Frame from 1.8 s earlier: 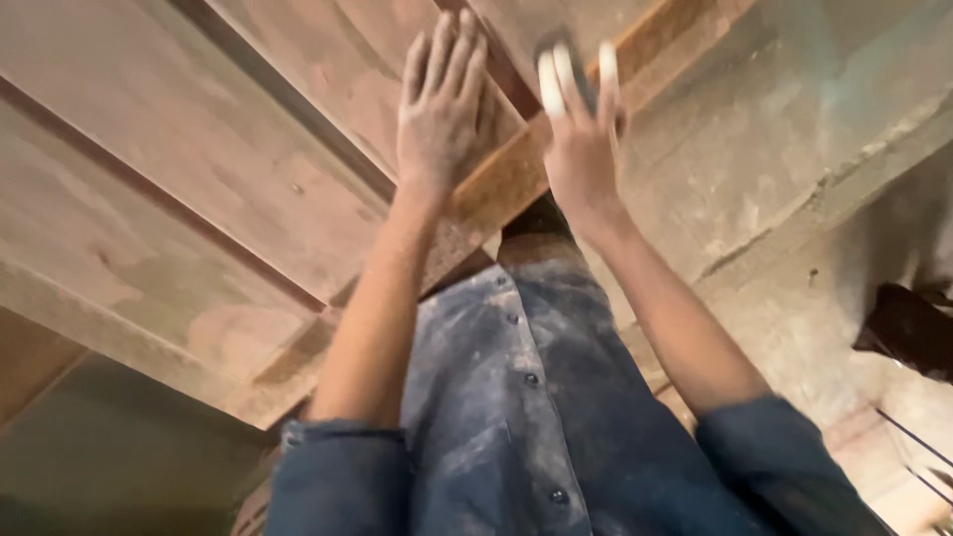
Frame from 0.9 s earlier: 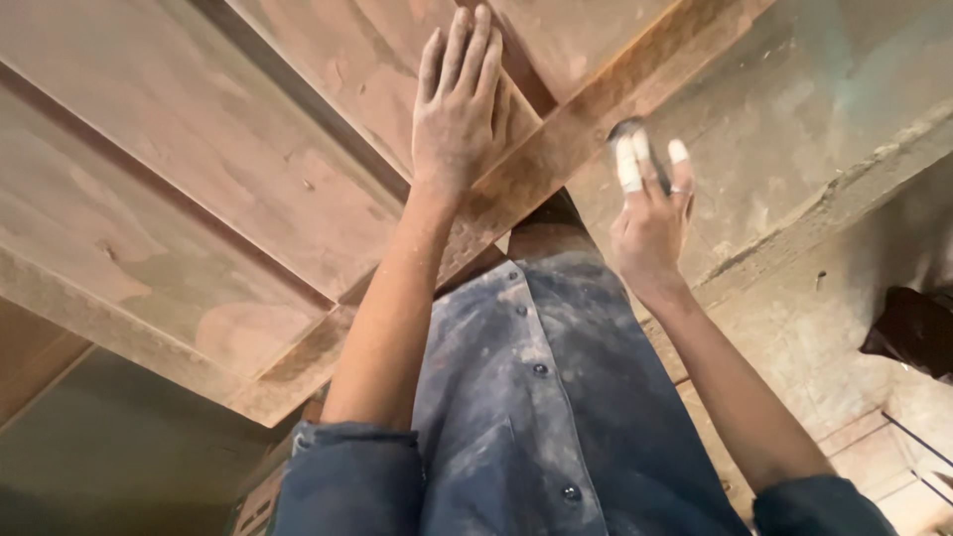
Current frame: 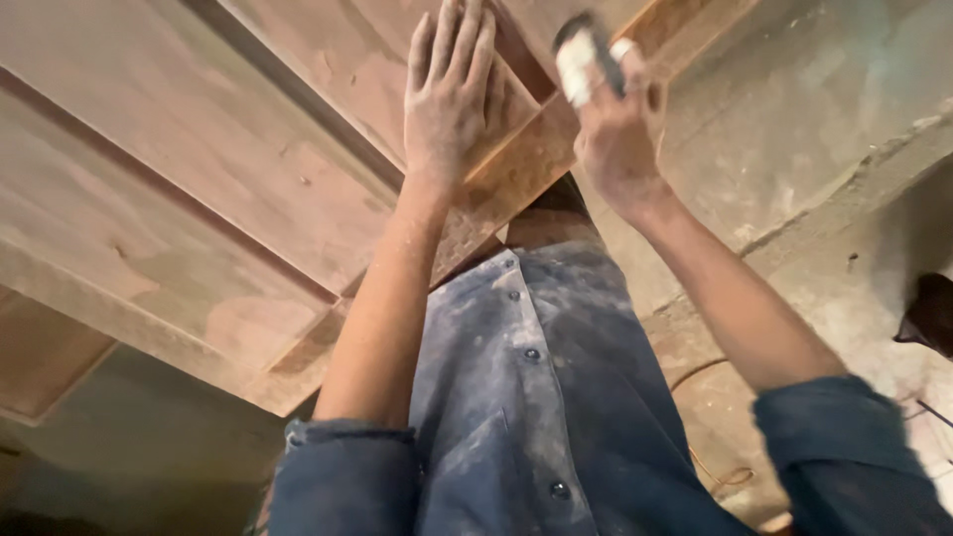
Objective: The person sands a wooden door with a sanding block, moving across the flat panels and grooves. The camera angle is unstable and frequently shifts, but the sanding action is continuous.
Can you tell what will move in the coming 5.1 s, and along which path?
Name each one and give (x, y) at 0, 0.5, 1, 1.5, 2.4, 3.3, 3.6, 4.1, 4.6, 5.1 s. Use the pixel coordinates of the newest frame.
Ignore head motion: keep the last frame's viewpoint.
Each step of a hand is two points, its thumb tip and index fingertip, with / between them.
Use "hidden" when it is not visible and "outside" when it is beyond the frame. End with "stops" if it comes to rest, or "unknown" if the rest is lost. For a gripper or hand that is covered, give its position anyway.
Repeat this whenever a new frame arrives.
dark grey sanding block: (590, 55) (586, 61) (591, 53) outside outside (576, 69) outside (479, 31) outside hidden
left hand: (496, 67)/(483, 13) (501, 78)/(498, 12) (503, 76)/(499, 10) (524, 90)/(515, 10) (537, 93)/(542, 32) (506, 90)/(476, 34) (523, 130)/(503, 66) (510, 83)/(468, 25) (470, 17)/outside outside
right hand: (601, 91)/(580, 50) (605, 90)/(584, 52) (607, 96)/(579, 57) (651, 37)/outside outside (597, 106)/(597, 104) (648, 46)/outside (488, 137)/(462, 67) outside outside

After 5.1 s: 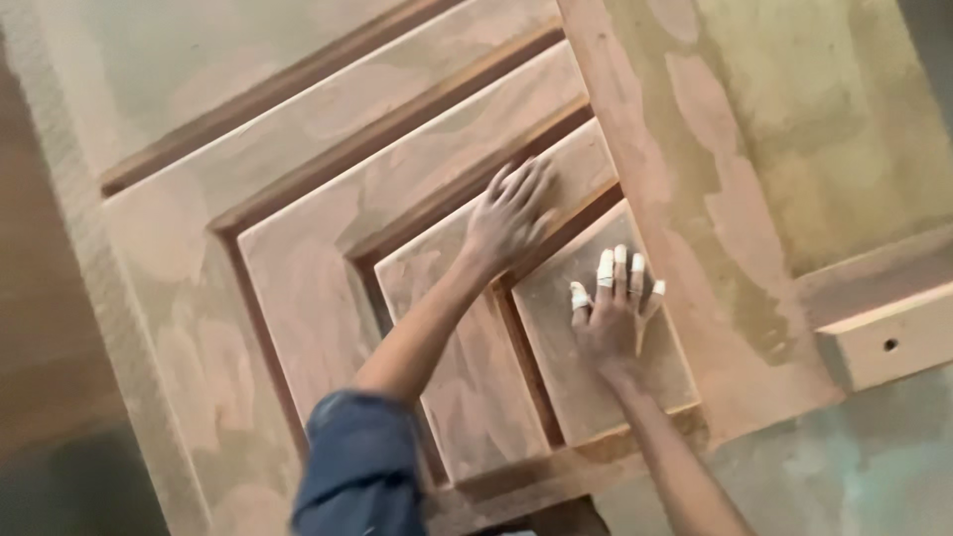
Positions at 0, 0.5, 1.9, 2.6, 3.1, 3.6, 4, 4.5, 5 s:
dark grey sanding block: hidden hidden hidden (534, 189) (503, 215) (473, 241) (466, 242) (537, 182) (579, 137)
left hand: (544, 223)/(537, 176) (585, 158)/(592, 106) (586, 195)/(593, 145) (568, 236)/(582, 187) (544, 240)/(555, 192) (492, 288)/(501, 235) (494, 282)/(500, 231) (574, 215)/(576, 160) (593, 186)/(601, 139)
right hand: (577, 284)/(609, 249) (567, 278)/(602, 240) (564, 261)/(602, 226) (571, 265)/(611, 228) (572, 269)/(613, 231) (571, 263)/(611, 225) (574, 259)/(615, 223) (570, 256)/(608, 218) (568, 255)/(606, 215)

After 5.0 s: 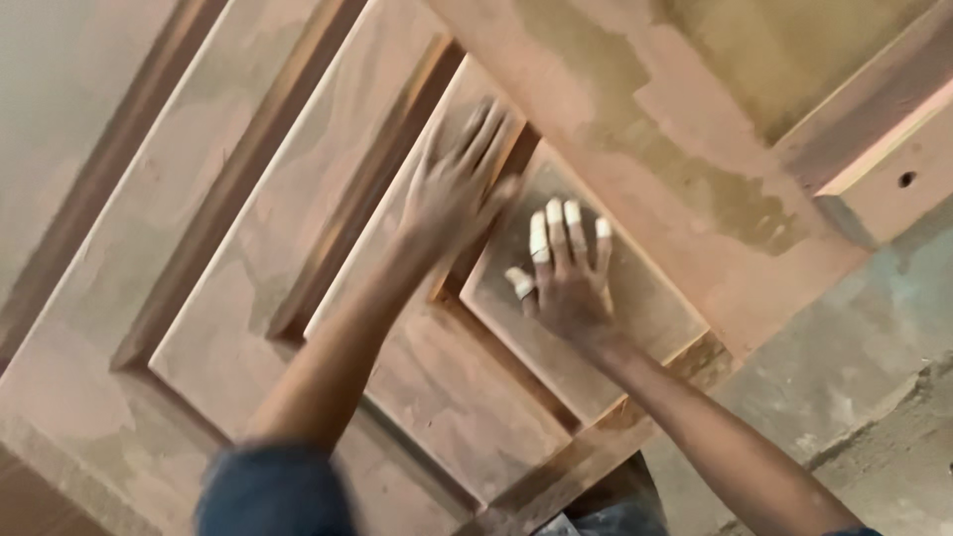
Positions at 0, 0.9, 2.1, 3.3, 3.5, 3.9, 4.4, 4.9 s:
dark grey sanding block: (476, 125) (484, 141) hidden (434, 122) (437, 113) (441, 95) (426, 75) (443, 11)
left hand: (514, 183)/(505, 118) (534, 183)/(508, 110) (519, 139)/(501, 83) (482, 162)/(460, 96) (497, 132)/(472, 71) (484, 146)/(465, 83) (474, 113)/(456, 48) (479, 82)/(459, 20)
right hand: (512, 270)/(540, 212) (516, 272)/(545, 214) (513, 280)/(542, 223) (516, 273)/(545, 217) (517, 275)/(546, 218) (504, 185)/(527, 134) (497, 134)/(522, 80) (501, 136)/(524, 81)

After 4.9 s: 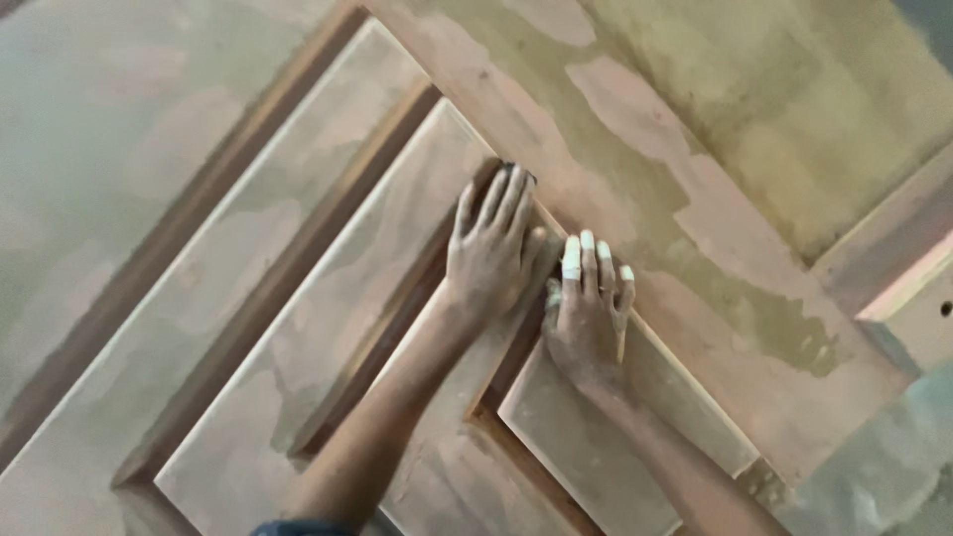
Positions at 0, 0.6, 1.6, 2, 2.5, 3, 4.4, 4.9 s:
dark grey sanding block: (505, 183) (483, 190) (437, 330) (484, 252) (404, 337) (363, 402) (342, 467) hidden
left hand: (533, 244)/(518, 191) (525, 251)/(505, 198) (487, 365)/(464, 305) (516, 306)/(485, 254) (461, 368)/(428, 317) (429, 412)/(382, 377) (414, 481)/(367, 463) (446, 513)/(398, 484)
right hand: (550, 289)/(575, 243) (550, 281)/(576, 238) (554, 272)/(573, 236) (565, 275)/(582, 242) (554, 271)/(575, 238) (551, 267)/(573, 234) (564, 272)/(586, 240) (564, 269)/(575, 254)

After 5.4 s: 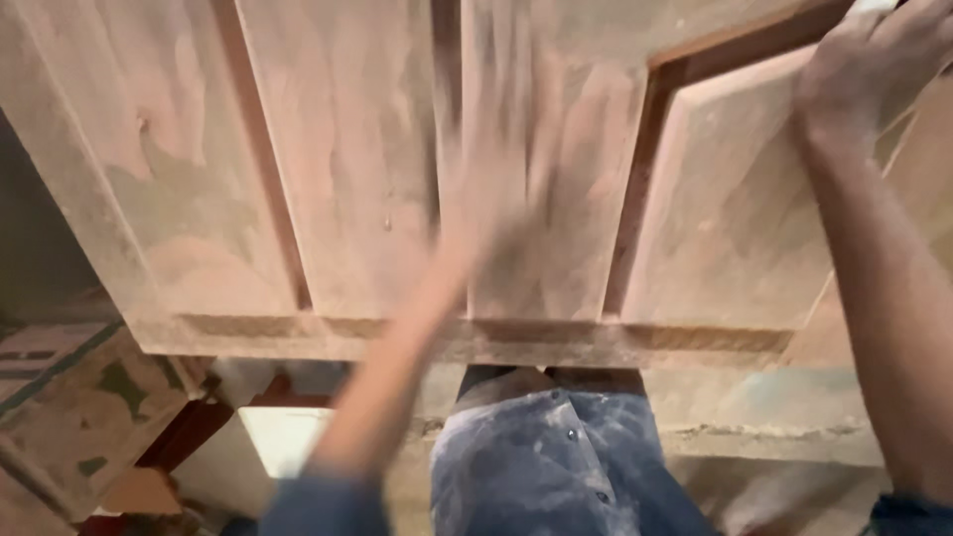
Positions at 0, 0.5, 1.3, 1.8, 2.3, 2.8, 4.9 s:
left hand: (556, 168)/(520, 87) (583, 182)/(546, 101) (580, 18)/outside (613, 18)/outside (690, 27)/outside (662, 32)/outside (564, 144)/(511, 77)
right hand: (877, 2)/outside outside (874, 10)/outside outside (881, 3)/outside (873, 4)/outside outside

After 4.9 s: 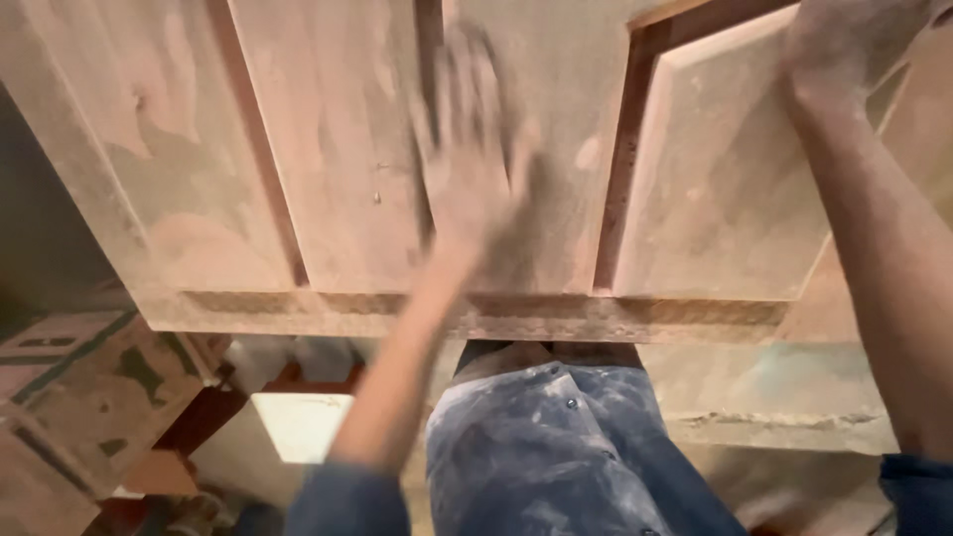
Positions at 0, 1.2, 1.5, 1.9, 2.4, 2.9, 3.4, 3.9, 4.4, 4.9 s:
dark grey sanding block: (465, 71) (439, 153) (454, 155) (402, 68) (424, 60) outside (434, 28) outside outside outside
left hand: (530, 138)/(480, 70) (354, 133)/(301, 100) (355, 130)/(302, 98) (363, 133)/(311, 98) (355, 120)/(301, 81) (366, 117)/(306, 80) (368, 119)/(311, 81) (450, 160)/(417, 95) (521, 191)/(488, 142) (518, 187)/(481, 136)
right hand: outside (460, 195)/(431, 167) (481, 188)/(449, 167) (428, 117)/(399, 71) (442, 107)/(424, 38) (469, 10)/outside (419, 69)/outside (426, 24)/outside (413, 10)/outside (426, 28)/outside

